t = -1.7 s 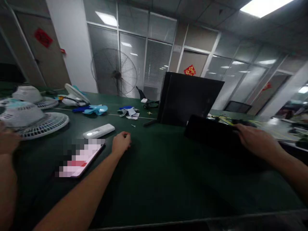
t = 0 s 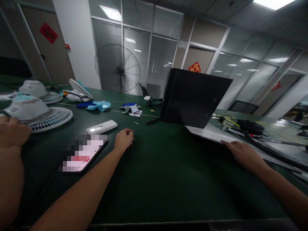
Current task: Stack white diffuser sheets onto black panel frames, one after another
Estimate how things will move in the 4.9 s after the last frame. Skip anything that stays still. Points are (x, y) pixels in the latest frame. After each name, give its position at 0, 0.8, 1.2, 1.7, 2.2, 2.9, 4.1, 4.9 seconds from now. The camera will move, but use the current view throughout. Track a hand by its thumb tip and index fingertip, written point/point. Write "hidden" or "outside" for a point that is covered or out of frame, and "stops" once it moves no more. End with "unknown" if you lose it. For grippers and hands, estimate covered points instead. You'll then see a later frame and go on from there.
black panel frame: (226, 144) (190, 159) (166, 169) (167, 165) stops
translucent diffuser sheet: (217, 136) hidden hidden hidden hidden hidden (238, 149) (188, 150)
left hand: (132, 133)/(133, 132) (132, 132)/(132, 131) (135, 131)/(136, 131) (142, 144)/(143, 138) (143, 144)/(143, 138) (144, 143)/(142, 138) (141, 142)/(138, 136) (140, 134)/(138, 136)

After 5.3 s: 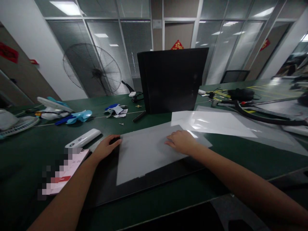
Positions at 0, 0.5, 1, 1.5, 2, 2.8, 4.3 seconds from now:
black panel frame: (140, 182) (140, 182) (146, 163) (147, 158) (147, 151) stops
translucent diffuser sheet: (156, 149) (148, 159) (143, 161) (145, 157) (146, 152) (147, 147) hidden
translucent diffuser sheet: hidden hidden hidden hidden (265, 135) (240, 132) (149, 149)
left hand: (122, 140)/(120, 137) (122, 142)/(119, 135) (120, 140)/(120, 137) (117, 140)/(118, 137) (126, 149)/(120, 137) (140, 177)/(148, 150) (126, 146)/(125, 138)
right hand: (165, 143)/(167, 140) (163, 153)/(162, 142) (159, 185)/(155, 150) (153, 184)/(139, 175) (161, 149)/(154, 139) (205, 119)/(209, 117) (176, 132)/(174, 130)

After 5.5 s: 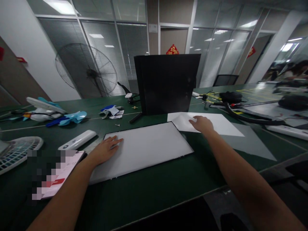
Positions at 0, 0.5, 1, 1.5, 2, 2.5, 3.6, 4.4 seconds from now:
translucent diffuser sheet: (236, 138) (156, 143) (147, 153) (142, 151) stops
glossy white sheet: (205, 123) (205, 123) (205, 123) (205, 123) (209, 124) (214, 125) (207, 125) (150, 145)
left hand: (118, 146)/(122, 139) (113, 136)/(115, 135) (109, 132)/(108, 132) (118, 143)/(113, 137) (117, 143)/(113, 138) (118, 143)/(117, 138) (117, 142)/(116, 138) (118, 143)/(112, 136)
right hand: (190, 121)/(194, 118) (159, 138)/(156, 130) (161, 143)/(160, 135) (164, 136)/(162, 133) (187, 126)/(193, 122) (191, 124)/(198, 121) (183, 121)/(188, 116) (170, 133)/(172, 134)

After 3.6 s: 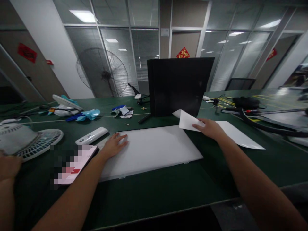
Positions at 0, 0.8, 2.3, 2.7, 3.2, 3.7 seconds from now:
glossy white sheet: (219, 130) (159, 146) (151, 147) stops
right hand: (193, 125)/(198, 120) (178, 136)/(180, 137) (165, 170)/(155, 155) (163, 165)/(155, 154) stops

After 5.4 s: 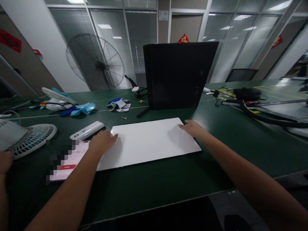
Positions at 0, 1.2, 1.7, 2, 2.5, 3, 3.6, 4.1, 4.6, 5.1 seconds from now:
black panel frame: (148, 142) (153, 140) (165, 135) (169, 133) (165, 136) (200, 141) (229, 120) (234, 114) (234, 112) (221, 117)
glossy white sheet: (148, 141) (153, 139) (162, 134) (167, 132) (161, 133) (196, 139) hidden hidden hidden hidden
left hand: (117, 134)/(111, 137) (118, 135)/(113, 134) (144, 160)/(153, 144) (142, 147)/(145, 145) (145, 149)/(147, 148) (137, 144)/(141, 128) (125, 129)/(119, 120) (125, 129)/(120, 121) stops

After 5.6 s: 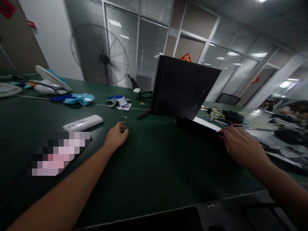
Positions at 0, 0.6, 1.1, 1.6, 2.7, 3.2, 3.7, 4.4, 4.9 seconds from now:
black panel frame: (217, 135) (216, 142) (218, 133) (230, 132) (150, 153) (155, 149) stops
translucent diffuser sheet: hidden (214, 137) hidden hidden (218, 140) (214, 142) (223, 144) (189, 142) (170, 146)
glossy white sheet: (207, 124) (225, 132) stops
left hand: (128, 129)/(125, 123) (128, 129)/(126, 124) (128, 129)/(126, 124) (127, 129)/(126, 124) (131, 137)/(130, 132) unknown
right hand: (223, 136)/(222, 134) (218, 144)/(210, 141) (236, 134)/(232, 129) (244, 124)/(244, 121) (160, 183)/(153, 166) (194, 135)/(198, 127) (199, 135)/(202, 132) (166, 157)/(163, 141) (170, 148)/(168, 137)

